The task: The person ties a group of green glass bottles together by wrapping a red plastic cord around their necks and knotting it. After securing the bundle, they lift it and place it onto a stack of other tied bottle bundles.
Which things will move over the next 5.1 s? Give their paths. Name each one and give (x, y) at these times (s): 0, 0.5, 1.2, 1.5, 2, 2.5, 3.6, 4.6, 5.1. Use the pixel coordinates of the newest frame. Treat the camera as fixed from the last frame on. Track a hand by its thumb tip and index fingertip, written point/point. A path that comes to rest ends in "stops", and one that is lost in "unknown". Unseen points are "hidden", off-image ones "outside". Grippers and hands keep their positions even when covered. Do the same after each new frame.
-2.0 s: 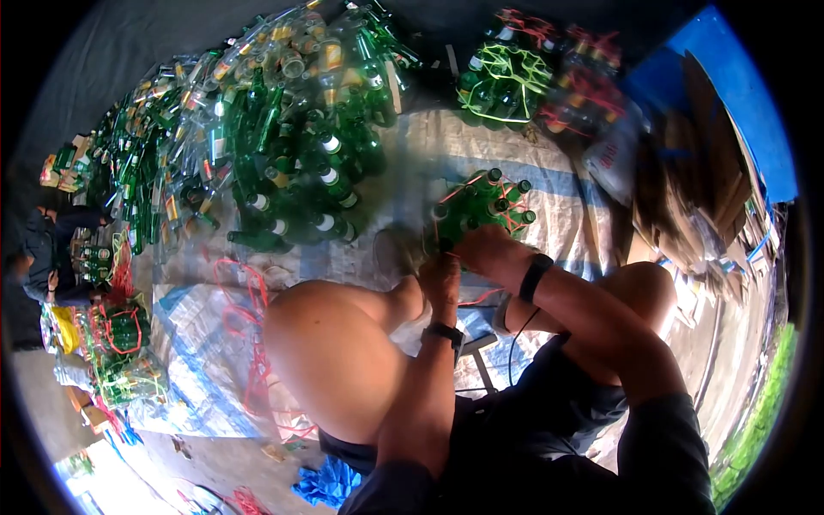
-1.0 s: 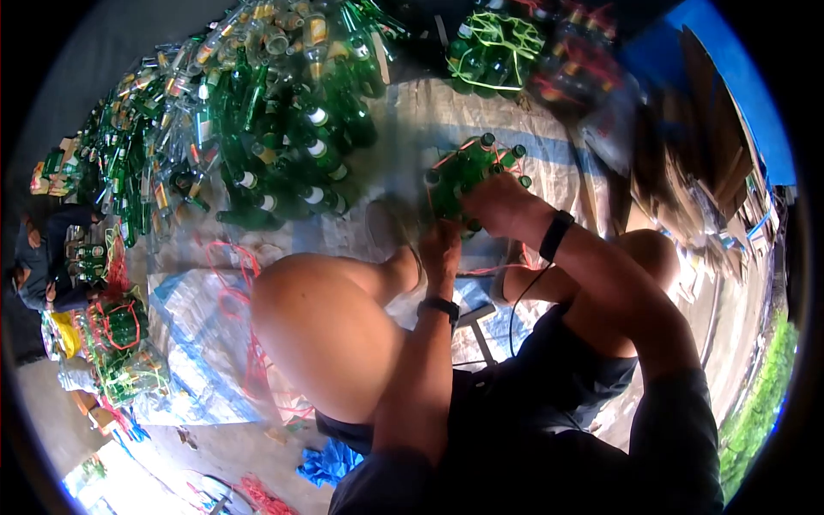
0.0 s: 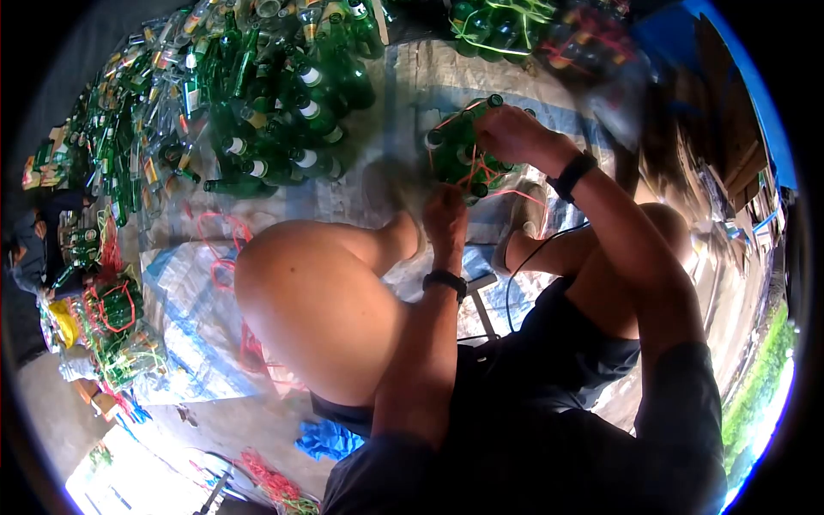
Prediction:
red plastic cord: (472, 173) (467, 176) (462, 180) (458, 183) (454, 190) (455, 191) (437, 182) (457, 174) (468, 183)
left hand: (454, 183)/(457, 188) (456, 185)/(461, 187) (446, 184)/(439, 190) (446, 183)/(439, 188) (439, 182)/(435, 197) (443, 183)/(441, 187) (432, 154)/(433, 154) (441, 162)/(435, 162) (455, 189)/(451, 185)
right hand: (484, 131)/(488, 132) (477, 132)/(480, 133) (476, 146)/(482, 143) (458, 181)/(473, 146) (459, 173)/(476, 147) (463, 171)/(476, 148) (466, 167)/(477, 152) (477, 192)/(483, 177) (521, 190)/(512, 175)

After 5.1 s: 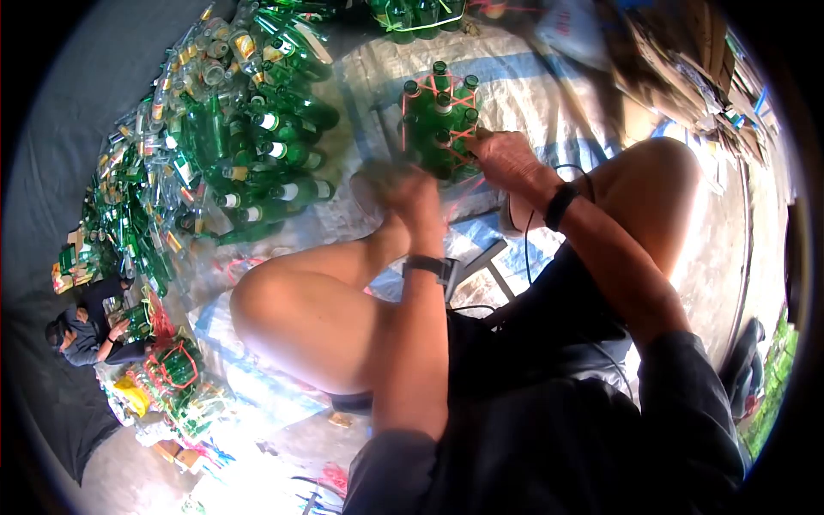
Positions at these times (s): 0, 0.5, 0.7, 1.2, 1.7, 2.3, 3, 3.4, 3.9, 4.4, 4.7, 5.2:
red plastic cord: (438, 162) (448, 173) (446, 175) (449, 175) (453, 175) (450, 176) (447, 173) (451, 164) (457, 157) (458, 149) stops
left hand: (426, 173)/(423, 169) (455, 169)/(463, 174) (455, 168)/(462, 172) (455, 172)/(461, 176) (454, 180)/(459, 179) (445, 177)/(448, 175) (444, 163)/(445, 177) (445, 162)/(451, 175) (451, 169)/(458, 175) stops
right hand: (480, 151)/(466, 140) (494, 137)/(475, 130) (491, 136)/(478, 128) (494, 133)/(479, 126) (472, 155)/(458, 153) (468, 163)/(452, 175) (471, 158)/(456, 158) (468, 145)/(461, 142) (468, 132)/(464, 125) (466, 118)/(457, 111) (465, 114)/(450, 106) (463, 109)/(444, 106)

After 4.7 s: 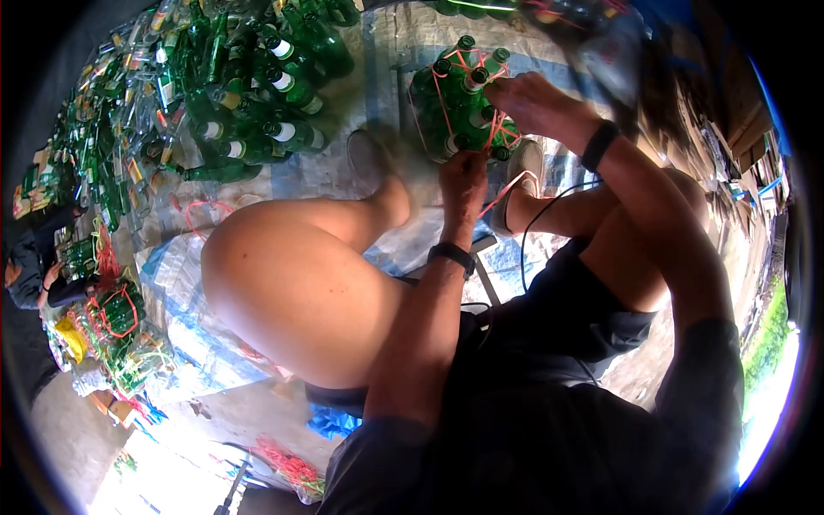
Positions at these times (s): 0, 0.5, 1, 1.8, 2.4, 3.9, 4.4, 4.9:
bundle of green glass bottles: (465, 103) (465, 103) (465, 103) (465, 103) (470, 107) (473, 100) (481, 98) (475, 104)
red plastic cord: (493, 134) (490, 133) (484, 135) (476, 145) (466, 153) (450, 143) (450, 141) (460, 144)
left hand: (484, 150)/(484, 154) (484, 148)/(484, 154) (481, 150)/(482, 156) (469, 154)/(469, 163) (461, 156)/(461, 162) (450, 121)/(446, 120) (442, 126)/(439, 126) (446, 127)/(444, 128)
right hand: (512, 102)/(498, 89) (509, 97)/(492, 87) (486, 90)/(474, 84) (487, 125)/(486, 105) (481, 137)/(485, 113) (469, 140)/(483, 117) (506, 125)/(508, 99) (518, 132)/(527, 127)

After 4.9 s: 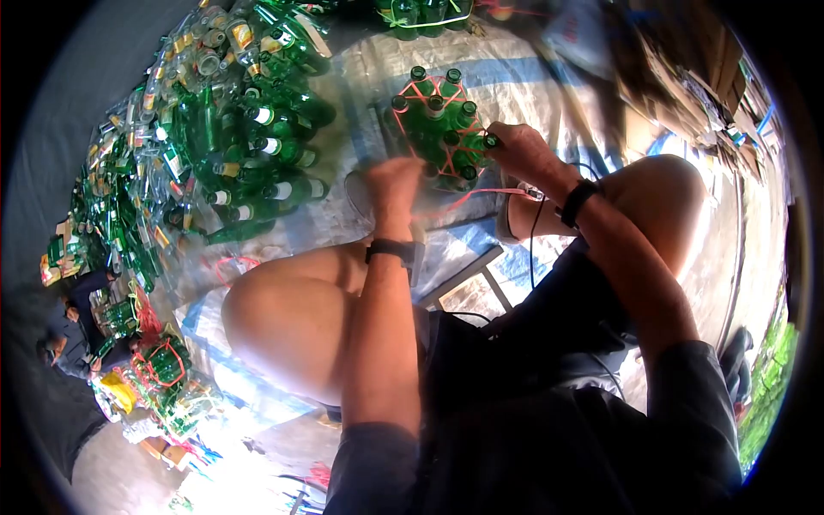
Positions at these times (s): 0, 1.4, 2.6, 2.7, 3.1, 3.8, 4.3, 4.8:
bundle of green glass bottles: (440, 129) (426, 148) (426, 140) stops
red plastic cord: (436, 170) (458, 183) (446, 178) (448, 178) (449, 175) (460, 159) (461, 155) (458, 147)
left hand: (419, 158)/(418, 158) (460, 171)/(463, 176) (445, 175)/(448, 174) (444, 175)/(446, 175) (447, 169)/(446, 176) (455, 161)/(449, 168) stops
right hand: (485, 145)/(495, 137) (475, 149)/(468, 149) (478, 173)/(476, 175) (473, 170)/(473, 172) (472, 164)/(468, 165) (475, 134)/(472, 131) (468, 120)/(469, 114) (467, 108)/(459, 108)

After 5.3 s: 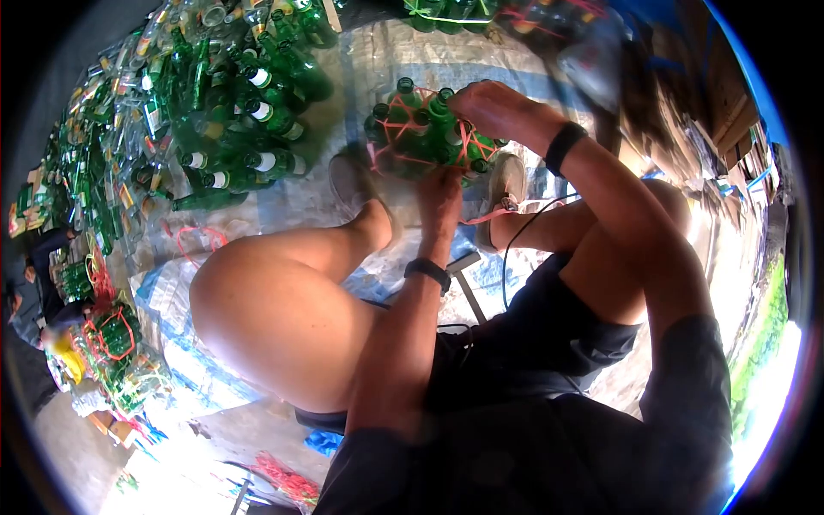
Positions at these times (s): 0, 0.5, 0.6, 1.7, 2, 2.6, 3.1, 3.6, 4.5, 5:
red plastic cord: (463, 147) (460, 150) (461, 150) (443, 176) (441, 175) (448, 156) (438, 130) (422, 128) (412, 137) (404, 136)
left hand: (456, 161)/(460, 165) (453, 169)/(458, 175) (452, 168)/(458, 173) (448, 165)/(442, 171) (440, 173)/(436, 182) (447, 154)/(442, 158) (450, 137)/(443, 135) (434, 147)/(430, 143) (426, 148)/(425, 145) (429, 156)/(423, 153)
right hand: (471, 109)/(464, 108) (466, 119)/(455, 109) (460, 119)/(447, 108) (465, 160)/(463, 128) (465, 155)/(467, 134) (459, 148)/(466, 136) (453, 141)/(456, 116) (452, 151)/(460, 121) (444, 154)/(460, 129) (461, 159)/(464, 127)

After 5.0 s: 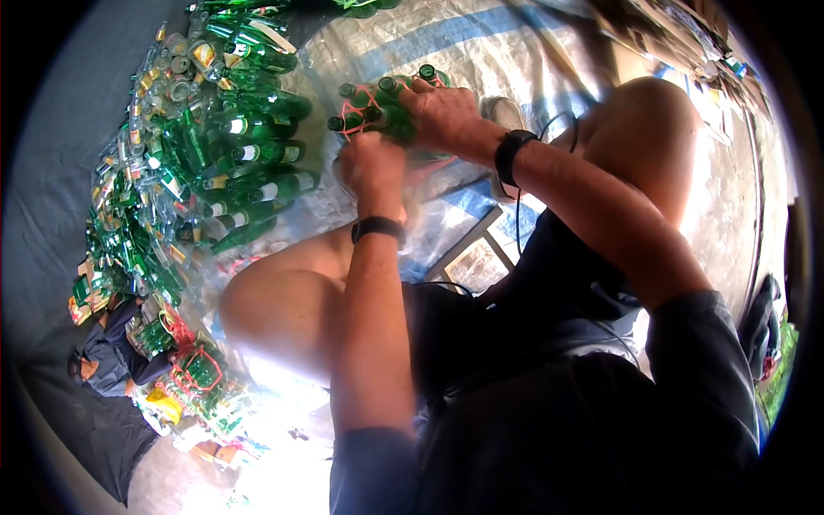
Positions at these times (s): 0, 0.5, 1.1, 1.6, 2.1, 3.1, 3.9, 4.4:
bundle of green glass bottles: (395, 115) (394, 116) (393, 118) (393, 121) (389, 123) (388, 123) stops
red plastic cord: (360, 130) (359, 138) (360, 141) (363, 149) (374, 153) (389, 150) (383, 139) (384, 142)
left hand: (389, 138)/(387, 137) (385, 147)/(388, 145) (387, 146)/(385, 142) (389, 159)/(389, 158) (390, 154)/(391, 150) (388, 141)/(381, 146) (377, 136)/(374, 139) (381, 140)/(387, 143)
right hand: (418, 129)/(409, 98) (411, 129)/(406, 96) (409, 131)/(406, 98) (415, 138)/(402, 97) (407, 124)/(378, 114) (407, 135)/(388, 147) (392, 113)/(377, 114) (389, 112)/(385, 105)

